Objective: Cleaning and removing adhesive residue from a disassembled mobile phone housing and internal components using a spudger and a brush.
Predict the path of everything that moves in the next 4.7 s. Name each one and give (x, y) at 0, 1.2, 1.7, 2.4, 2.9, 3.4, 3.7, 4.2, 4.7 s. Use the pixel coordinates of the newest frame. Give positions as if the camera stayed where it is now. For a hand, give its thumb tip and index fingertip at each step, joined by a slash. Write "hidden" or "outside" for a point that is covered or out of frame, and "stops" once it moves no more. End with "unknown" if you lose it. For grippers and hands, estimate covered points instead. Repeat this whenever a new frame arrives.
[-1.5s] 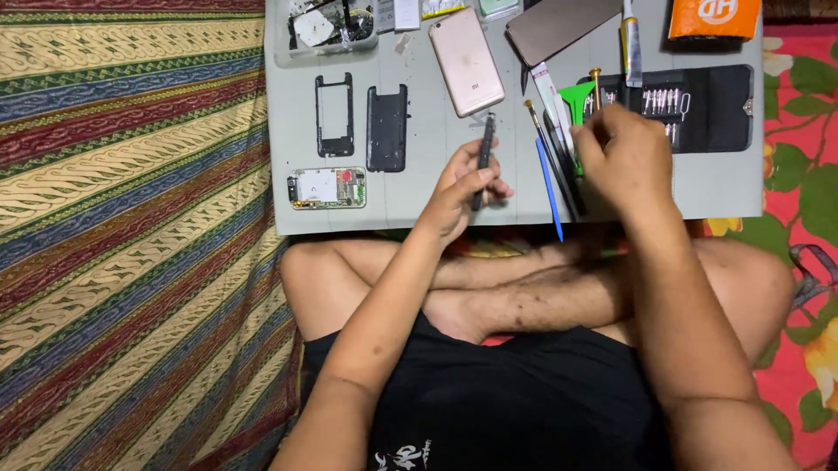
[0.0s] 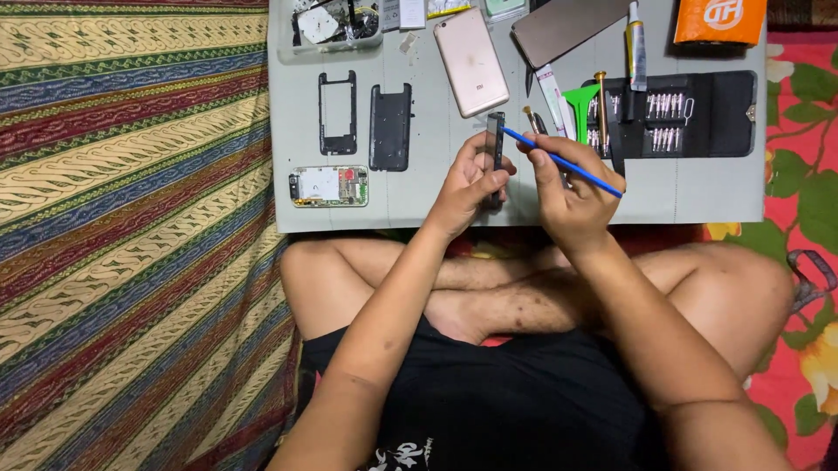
blue plastic spudger: (562, 162) (555, 170) (558, 193) (552, 197) (562, 193) (589, 165) (592, 157) stops
left hand: (504, 173)/(496, 138) (511, 178)/(499, 138) (516, 188)/(503, 134) stops
right hand: (533, 146)/(537, 142) (538, 151)/(533, 150) (518, 145)/(528, 156) (518, 146)/(525, 160) (523, 146)/(529, 159) (526, 147)/(542, 154) stops

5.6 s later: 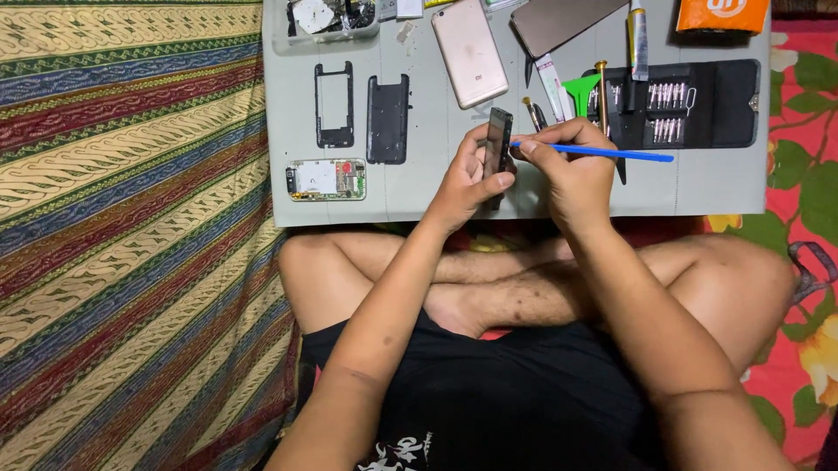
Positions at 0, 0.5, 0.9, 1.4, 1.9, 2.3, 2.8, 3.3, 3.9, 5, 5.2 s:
black phone housing: (496, 154) (497, 155) (498, 155) (497, 154) (495, 154) (497, 155) (476, 152) (474, 152) (506, 181) (456, 161) (465, 156)
blue plastic spudger: (592, 152) (587, 152) (587, 155) (586, 157) (583, 158) (584, 157) (550, 146) (539, 129) (533, 151) stops
left hand: (511, 177)/(499, 131) (511, 177)/(499, 131) (512, 176)/(502, 130) (507, 176)/(500, 135) (507, 174)/(500, 134) (506, 175)/(499, 134) (457, 146)/(506, 136) (448, 138)/(514, 158) (491, 202)/(493, 191) (437, 126)/(438, 160) (449, 119)/(442, 151)
right hand: (524, 143)/(542, 145) (523, 146)/(541, 148) (521, 146)/(539, 147) (516, 153)/(536, 154) (514, 156)/(534, 159) (515, 152)/(533, 155) (538, 168)/(558, 114) (532, 159)/(533, 141) (532, 141)/(520, 148) (584, 132)/(589, 132) (597, 138)/(599, 134)

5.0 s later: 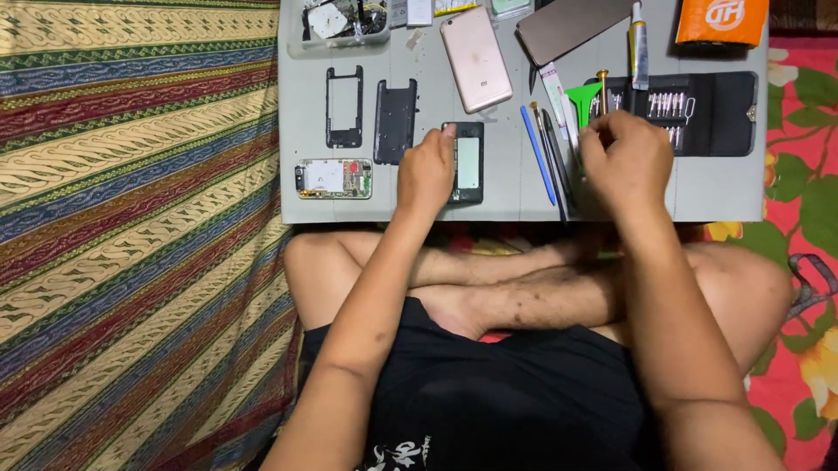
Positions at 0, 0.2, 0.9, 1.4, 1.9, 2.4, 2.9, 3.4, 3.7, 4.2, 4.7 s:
gold precision screwdriver: (604, 111) (608, 112) (607, 109) (602, 103) (632, 110) (569, 132) (528, 114) (453, 112) (437, 115) (473, 113) (512, 124)
left hand: (445, 128)/(445, 161) (456, 121)/(448, 152) (489, 184)/(447, 137) (483, 181)/(453, 151) (481, 178)/(454, 149) (494, 188)/(467, 163) (495, 191)/(466, 173) (483, 184)/(462, 176) (480, 183)/(461, 179) (479, 182)/(460, 176) (484, 180)/(462, 166)
right hand: (589, 137)/(593, 137) (601, 143)/(603, 139) (604, 134)/(621, 125) (614, 126)/(619, 104) (610, 132)/(616, 115) (556, 132)/(556, 123) (517, 113)/(532, 98) (459, 110)/(454, 98) (444, 113)/(437, 106) (471, 122)/(482, 104) (513, 124)/(518, 116)

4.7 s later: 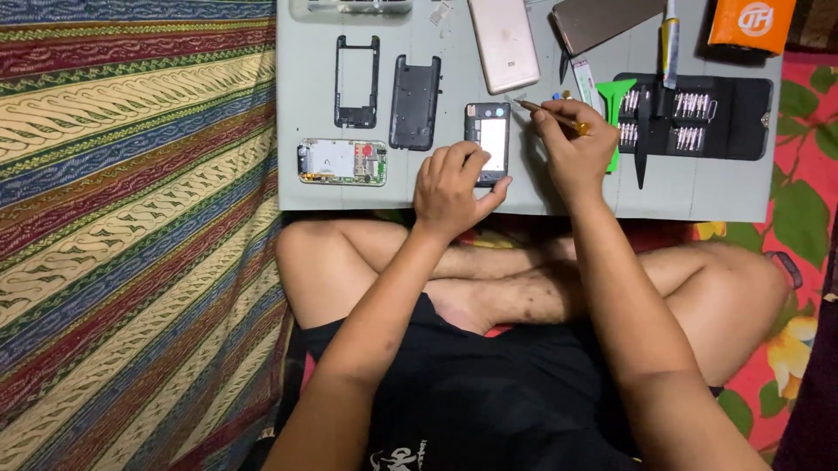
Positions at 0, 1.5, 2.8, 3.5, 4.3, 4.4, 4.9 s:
gold precision screwdriver: (551, 115) (553, 108) (549, 99) (539, 97) (532, 82) stops
left hand: (509, 174)/(486, 157) (510, 131)/(506, 104) (506, 135)/(505, 102) (505, 135)/(505, 101) (504, 130)/(498, 95) stops
right hand: (543, 116)/(548, 107) (545, 108)/(548, 102) (546, 93)/(545, 96) (534, 93)/(539, 97) (530, 91)/(528, 88) (532, 91)/(533, 85) (542, 87)/(543, 67)

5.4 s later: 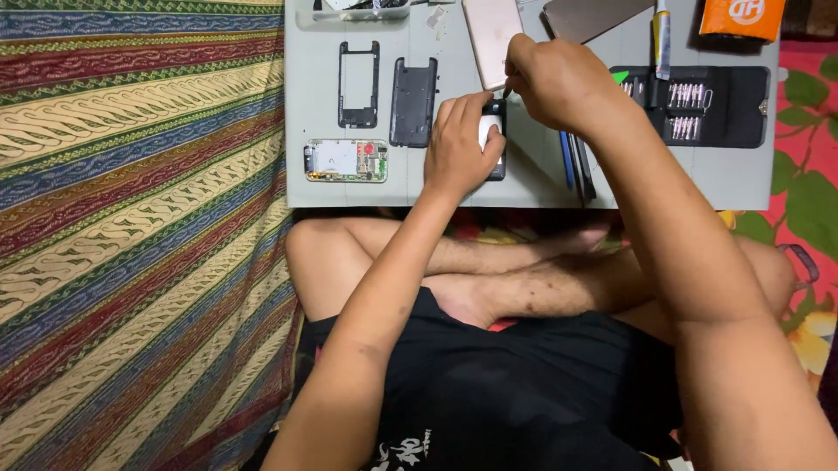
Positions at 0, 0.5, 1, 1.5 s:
right hand: (518, 78)/(523, 69) (521, 77)/(526, 68) (510, 66)/(534, 51) (503, 63)/(540, 64)

